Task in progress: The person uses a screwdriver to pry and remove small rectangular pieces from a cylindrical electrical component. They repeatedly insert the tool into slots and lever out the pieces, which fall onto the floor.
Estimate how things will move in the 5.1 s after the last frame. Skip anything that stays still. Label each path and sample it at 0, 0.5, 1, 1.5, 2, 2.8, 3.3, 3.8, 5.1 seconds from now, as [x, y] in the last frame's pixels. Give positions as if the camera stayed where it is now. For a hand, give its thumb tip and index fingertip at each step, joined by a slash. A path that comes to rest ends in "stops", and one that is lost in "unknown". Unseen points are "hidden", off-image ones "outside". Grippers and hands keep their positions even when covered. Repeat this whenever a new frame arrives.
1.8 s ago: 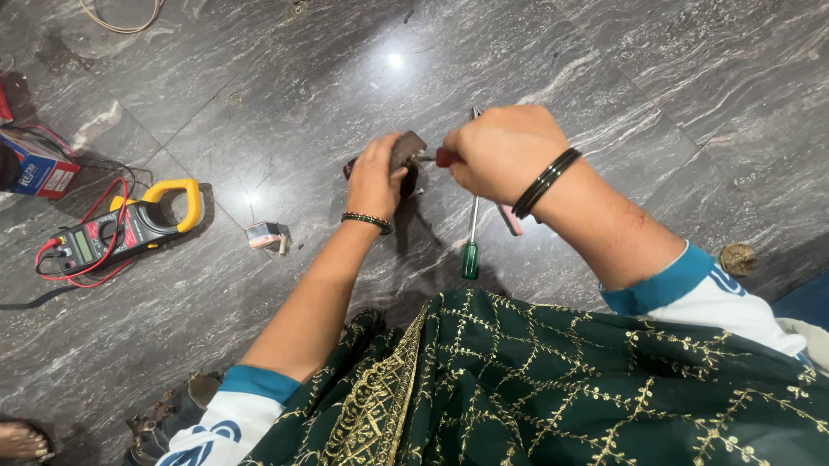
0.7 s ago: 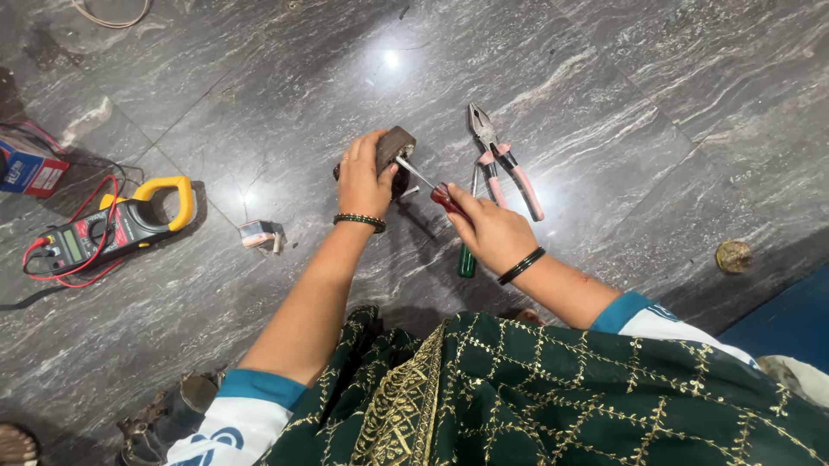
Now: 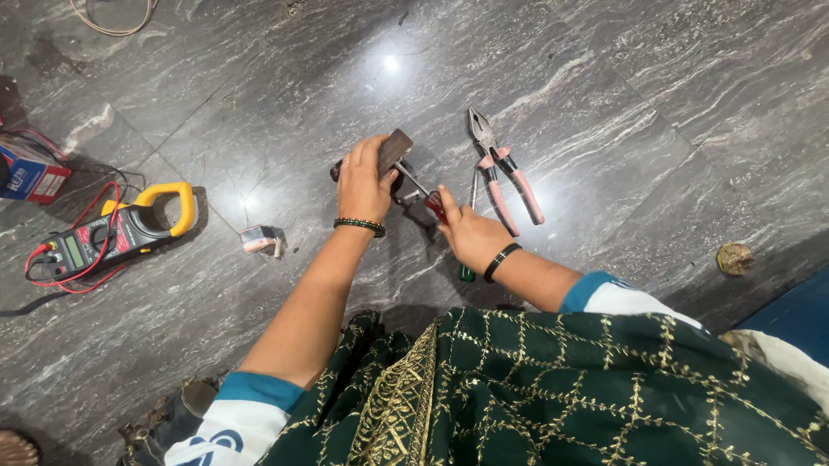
brown cylindrical motor stator with copper windings: [391, 157] [383, 156] [372, 153] [383, 168] [395, 165] [403, 177] [403, 178] [404, 176] [389, 166]
red-handled screwdriver: [431, 199] [423, 192] [439, 220] [442, 149] [428, 136] [428, 136] [434, 144] [470, 199] [440, 210]
left hand: [397, 175]/[384, 137] [385, 171]/[373, 134] [369, 162]/[345, 130] [378, 177]/[347, 154] [394, 190]/[375, 155] [402, 200]/[383, 169] [403, 200]/[382, 172] [408, 190]/[384, 164] [385, 168]/[356, 147]
right hand: [442, 230]/[446, 184] [439, 222]/[430, 175] [456, 249]/[451, 203] [433, 182]/[436, 164] [398, 178]/[411, 172] [457, 175]/[447, 153] [445, 167]/[446, 151] [480, 219]/[482, 194] [453, 235]/[448, 207]

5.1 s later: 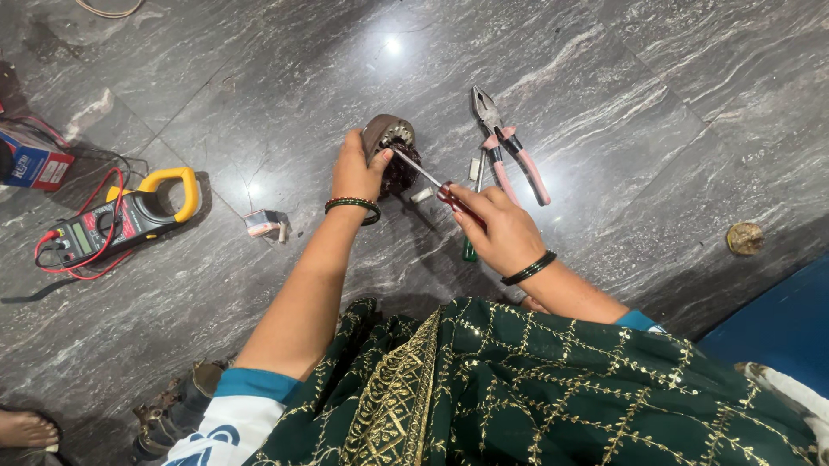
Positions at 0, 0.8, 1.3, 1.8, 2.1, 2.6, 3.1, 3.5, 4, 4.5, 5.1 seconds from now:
red-handled screwdriver: [444, 192] [447, 183] [448, 183] [444, 186] [443, 199] [464, 194] [454, 177] [443, 186] [442, 176] [434, 185] [438, 187]
left hand: [388, 151]/[358, 130] [390, 153]/[362, 130] [389, 156]/[363, 131] [388, 149]/[363, 130] [384, 144]/[363, 135] [395, 142]/[373, 130] [394, 147]/[368, 131] [391, 146]/[367, 127] [401, 153]/[376, 124] [404, 155]/[382, 124] [386, 148]/[361, 126]
right hand: [458, 217]/[452, 188] [458, 211]/[453, 182] [461, 214]/[448, 184] [457, 219]/[446, 186] [458, 228]/[445, 198] [480, 219]/[468, 193] [466, 205]/[457, 177] [456, 211]/[451, 182] [448, 203]/[442, 174] [442, 208]/[442, 177] [452, 213]/[448, 179]

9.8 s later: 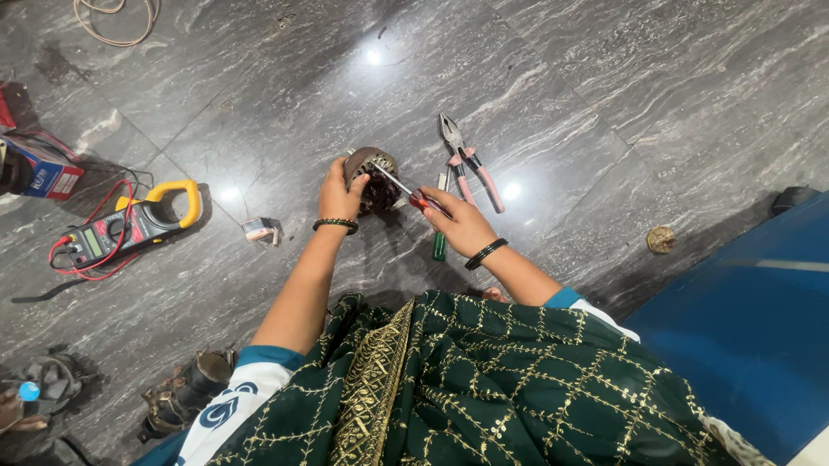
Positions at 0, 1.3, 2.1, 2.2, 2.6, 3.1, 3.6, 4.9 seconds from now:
left hand: [370, 171]/[346, 149] [376, 174]/[355, 151] [364, 174]/[345, 155] [365, 173]/[346, 156] [367, 174]/[347, 157] [364, 175]/[346, 157] [366, 178]/[349, 160] [387, 191]/[369, 166]
right hand: [426, 212]/[422, 190] [423, 208]/[420, 183] [419, 219]/[415, 191] [418, 221]/[415, 194] [416, 218]/[413, 193] [425, 224]/[422, 199] [424, 216]/[418, 198] [441, 217]/[419, 203]

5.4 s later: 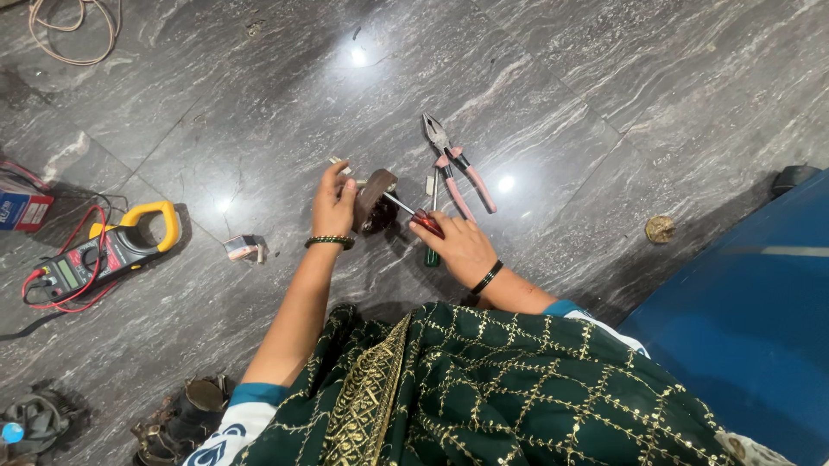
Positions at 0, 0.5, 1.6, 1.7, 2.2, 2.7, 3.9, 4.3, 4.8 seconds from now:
brown cylindrical motor stator with copper windings: [376, 201] [370, 192] [359, 196] [360, 196] [359, 195] [359, 194] [354, 180] [352, 182] [359, 191]
red-handled screwdriver: [417, 216] [419, 215] [402, 211] [400, 212] [395, 219] [402, 215] [393, 200] [405, 205] [402, 164]
left hand: [354, 180]/[345, 161] [365, 195]/[345, 174] [343, 187]/[325, 171] [344, 186]/[327, 168] [343, 184]/[326, 168] [344, 185]/[328, 169] [347, 180]/[325, 159] [342, 173]/[317, 154] [351, 181]/[335, 178]
right hand: [444, 241]/[413, 223] [443, 237]/[414, 224] [422, 234]/[403, 196] [421, 237]/[402, 200] [421, 244]/[400, 208] [426, 242]/[406, 204] [420, 225]/[400, 193] [416, 229]/[414, 191] [386, 185]/[392, 168]

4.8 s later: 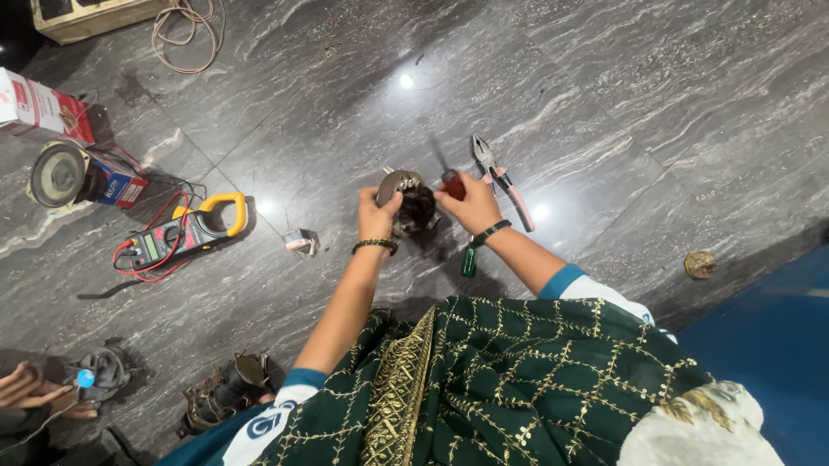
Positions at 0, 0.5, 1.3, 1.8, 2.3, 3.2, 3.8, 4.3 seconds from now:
brown cylindrical motor stator with copper windings: [407, 199] [414, 193] [422, 186] [403, 193] [413, 175] [426, 170] stops
red-handled screwdriver: [449, 177] [408, 167] [449, 154] [477, 200] [470, 217] [449, 239] [449, 242] [444, 237]
left hand: [400, 190]/[386, 186] [412, 183]/[398, 174] [416, 183]/[400, 176] [422, 215]/[420, 194] [385, 189]/[407, 165] [425, 178]/[406, 144] [427, 178]/[404, 149] [426, 177]/[401, 149]
right hand: [433, 195]/[440, 181] [426, 173]/[419, 154] [439, 177]/[455, 153] [477, 220]/[483, 199] [480, 242]/[479, 209] [458, 263]/[454, 225] [455, 262]/[454, 228] [452, 260]/[448, 222]

